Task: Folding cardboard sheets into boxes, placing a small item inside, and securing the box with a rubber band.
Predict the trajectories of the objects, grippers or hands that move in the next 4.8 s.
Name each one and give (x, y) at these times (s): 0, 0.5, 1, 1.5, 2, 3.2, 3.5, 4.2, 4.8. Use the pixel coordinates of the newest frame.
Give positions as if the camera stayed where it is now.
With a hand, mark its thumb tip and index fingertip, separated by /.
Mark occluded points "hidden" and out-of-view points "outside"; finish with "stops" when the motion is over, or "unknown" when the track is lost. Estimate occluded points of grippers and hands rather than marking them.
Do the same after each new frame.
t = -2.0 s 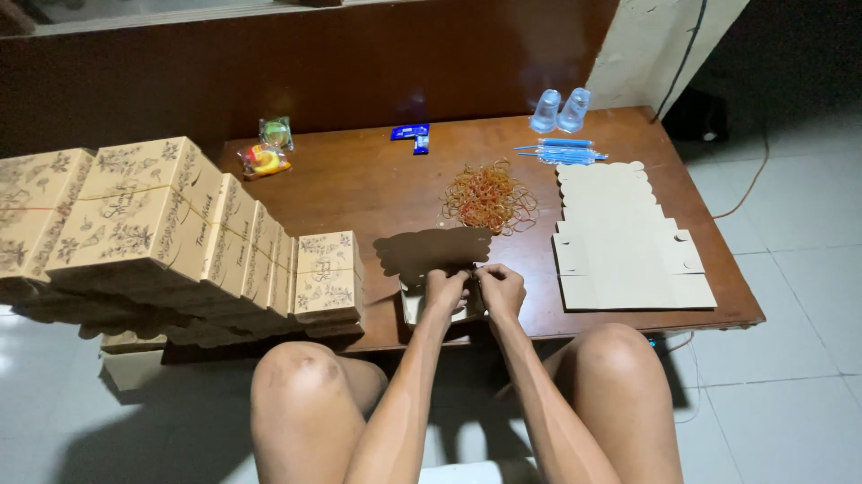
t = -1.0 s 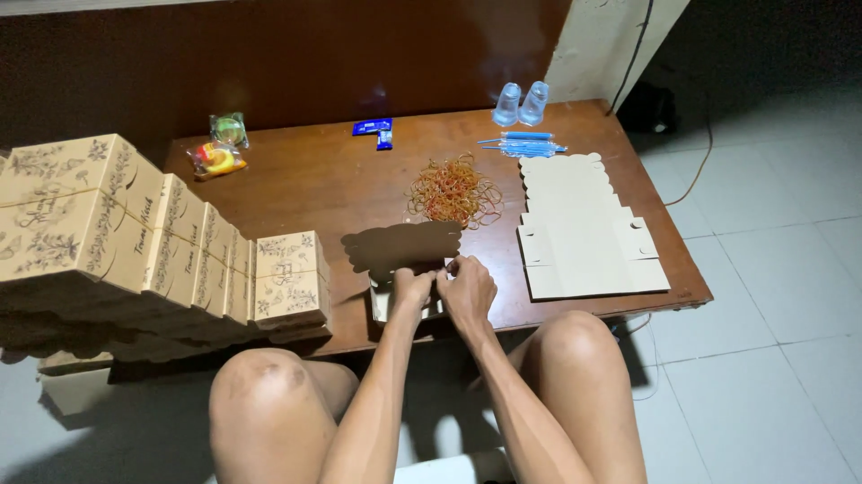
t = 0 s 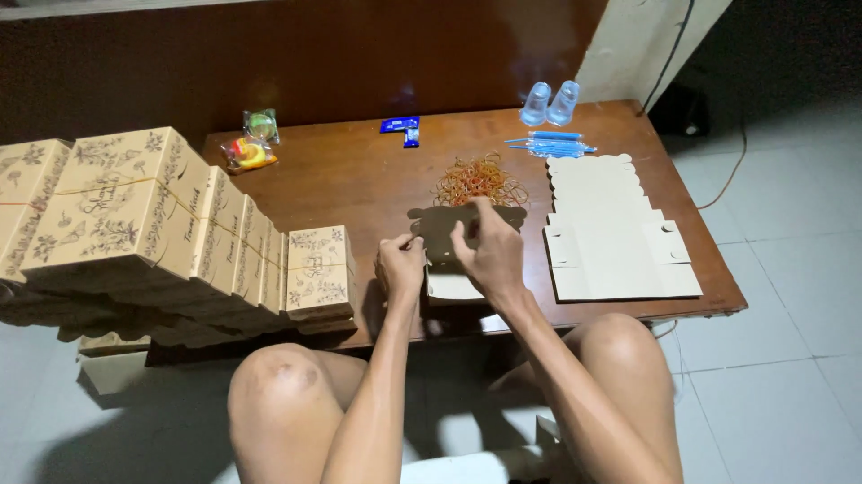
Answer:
kraft cardboard box with scalloped lid: (461, 255) (488, 256) (489, 249) (495, 243) (489, 236) (499, 234) (494, 232) stops
left hand: (421, 241)/(416, 238) (443, 231)/(453, 225) (445, 217)/(443, 215) (453, 226)/(451, 218) (457, 217)/(453, 213) (451, 229)/(452, 218) (454, 227)/(446, 209) (456, 224)/(453, 209) (457, 220)/(457, 211)

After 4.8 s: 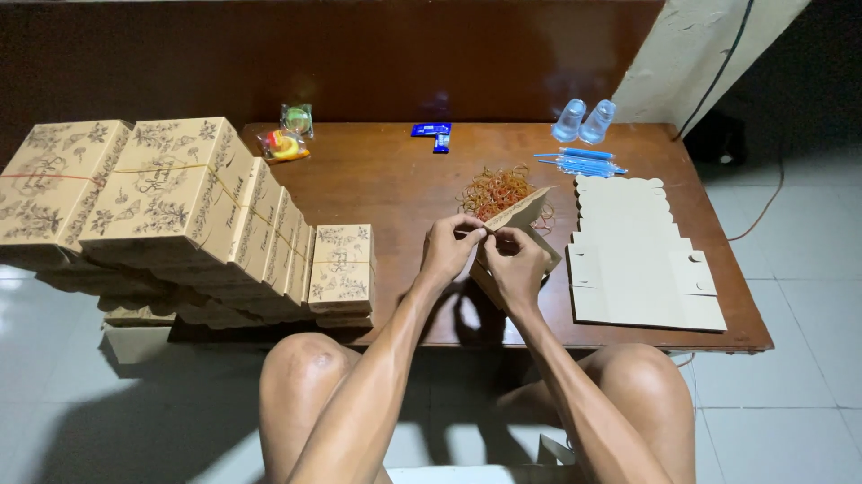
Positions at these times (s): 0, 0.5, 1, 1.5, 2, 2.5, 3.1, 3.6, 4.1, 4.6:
kraft cardboard box with scalloped lid: (516, 247) (524, 244) (498, 246) (480, 260) (475, 257) (469, 256) (472, 245) stops
left hand: (483, 232)/(484, 223) (485, 227)/(490, 223) (481, 232)/(488, 217) (471, 235)/(479, 222) (520, 222)/(499, 239) (497, 221)/(496, 219) (488, 222)/(488, 218) (495, 224)/(497, 217) stops
right hand: (492, 236)/(493, 231) (489, 244)/(488, 238) (455, 263)/(454, 260) (527, 237)/(531, 213) (518, 224)/(517, 217) (515, 223)/(513, 214) (493, 220)/(513, 187) (502, 221)/(515, 195) stops

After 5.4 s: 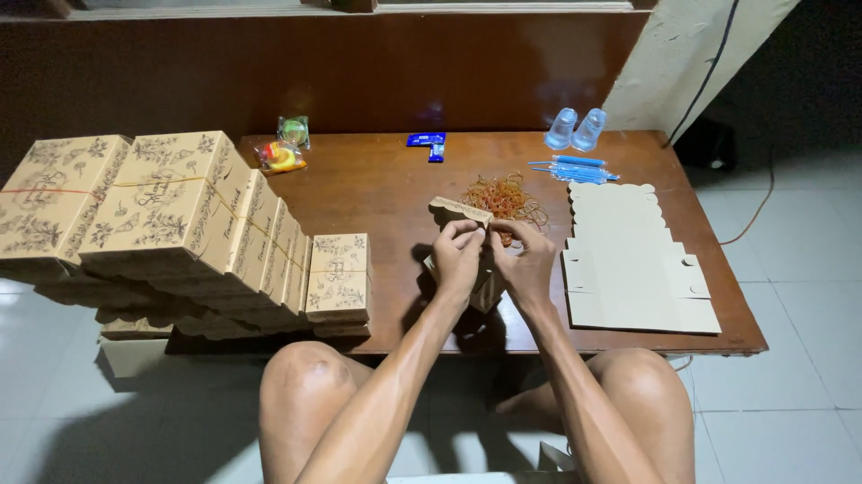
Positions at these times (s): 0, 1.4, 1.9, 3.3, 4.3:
kraft cardboard box with scalloped lid: (470, 254) (471, 255) (465, 255) (494, 271) (495, 260)
left hand: (482, 231)/(479, 222) (493, 237)/(492, 233) (501, 237)/(502, 233) (462, 240)/(463, 230) (475, 238)/(458, 247)
right hand: (491, 234)/(486, 226) (498, 247)/(492, 218) (506, 239)/(503, 217) (536, 231)/(536, 220) (522, 229)/(515, 246)

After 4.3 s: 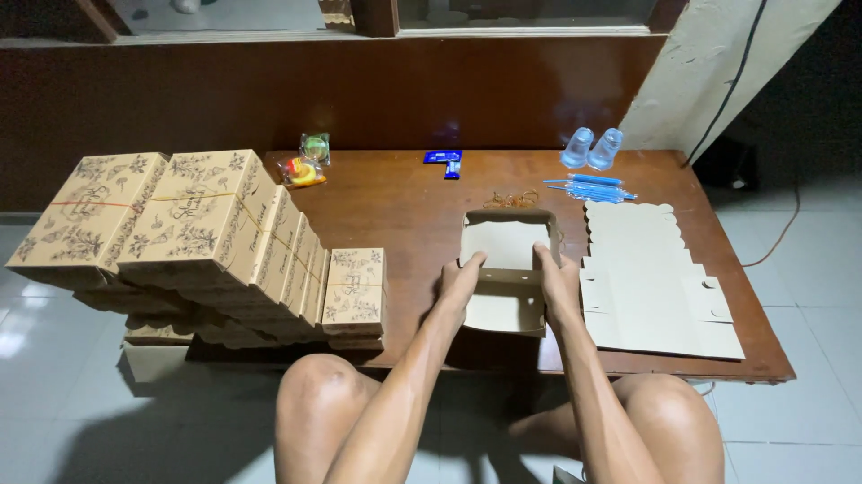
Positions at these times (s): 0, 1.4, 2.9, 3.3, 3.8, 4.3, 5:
kraft cardboard box with scalloped lid: (508, 274) (493, 299) (490, 296) (487, 298) (489, 297) (487, 284) (494, 294)
left hand: (488, 252)/(471, 261) (487, 292)/(489, 294) (479, 285)/(482, 291) (482, 286)/(484, 291) (522, 272)/(510, 273) (491, 289)/(484, 284) (486, 329)/(488, 331)
right hand: (535, 245)/(528, 261) (500, 304)/(497, 290) (503, 303)/(504, 283) (502, 302)/(502, 280) (500, 283)/(491, 273) (484, 327)/(481, 299) (534, 300)/(537, 299)

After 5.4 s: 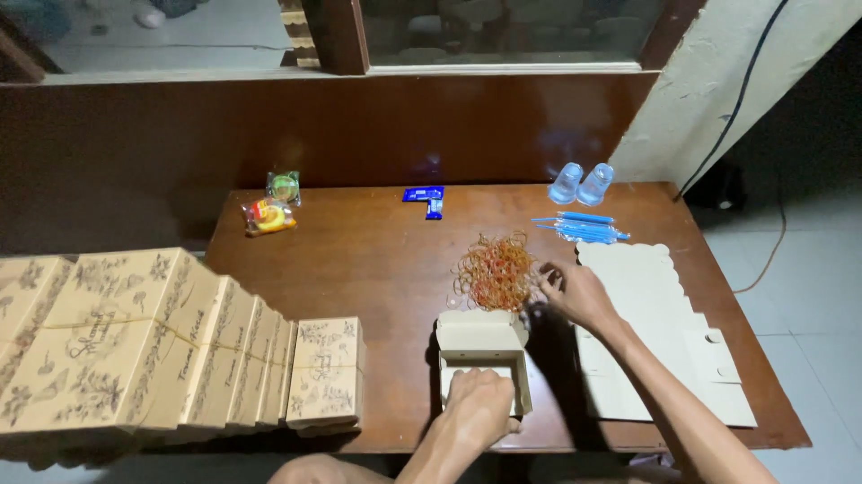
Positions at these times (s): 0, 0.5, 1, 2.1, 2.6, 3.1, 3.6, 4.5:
clear plastic water cup: (566, 183) (561, 187) (555, 183) (502, 373) (497, 374) stops
left hand: (522, 431)/(493, 405) (495, 397)/(495, 406) (518, 395)/(491, 374) (502, 382)/(491, 359) (494, 384)/(505, 364) (485, 371)/(483, 351) (478, 372)/(476, 354) (471, 372)/(477, 360)
right hand: (538, 278)/(542, 276) (555, 195)/(555, 178) (543, 196)/(559, 174) (522, 348)/(534, 342) (528, 355)/(532, 324) (525, 349)/(526, 318) (518, 359)/(515, 351) (520, 349)/(520, 346)

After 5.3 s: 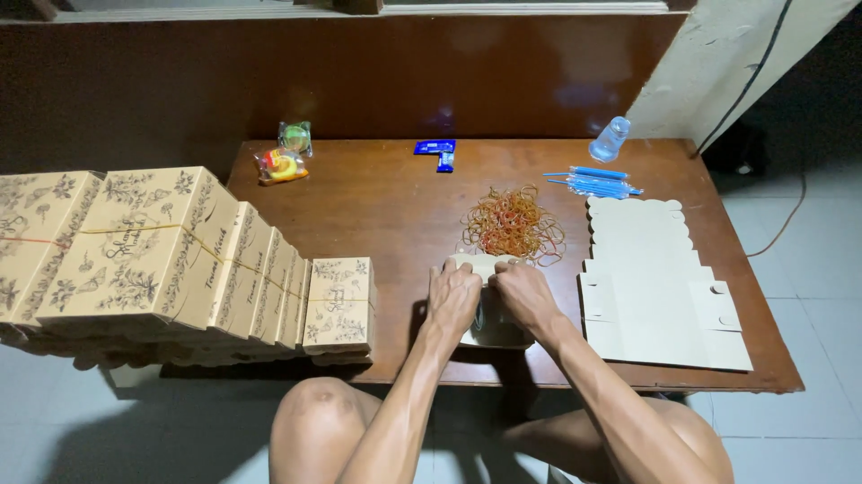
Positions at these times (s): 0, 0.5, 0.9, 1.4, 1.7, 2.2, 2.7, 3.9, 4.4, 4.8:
blue wrapped snack bar: (446, 160) (446, 160) (446, 160) (446, 160) (446, 160) (446, 160) (446, 160) (456, 174) (494, 307) (503, 334)
left hand: (468, 289)/(471, 292) (462, 289)/(467, 293) (453, 287)/(458, 291) (445, 286)/(452, 287) (446, 284)/(452, 285) (473, 276)/(466, 280) (442, 178)/(436, 182) (450, 195)/(446, 182) (469, 310)/(468, 302) (482, 331)/(487, 331)
right hand: (499, 282)/(500, 292) (510, 278)/(511, 287) (526, 280)/(526, 289) (523, 285)/(522, 291) (522, 281)/(524, 283) (520, 287)/(521, 284) (503, 285)/(504, 282) (514, 276)/(519, 274) (520, 278)/(526, 280) (532, 273)/(536, 269)

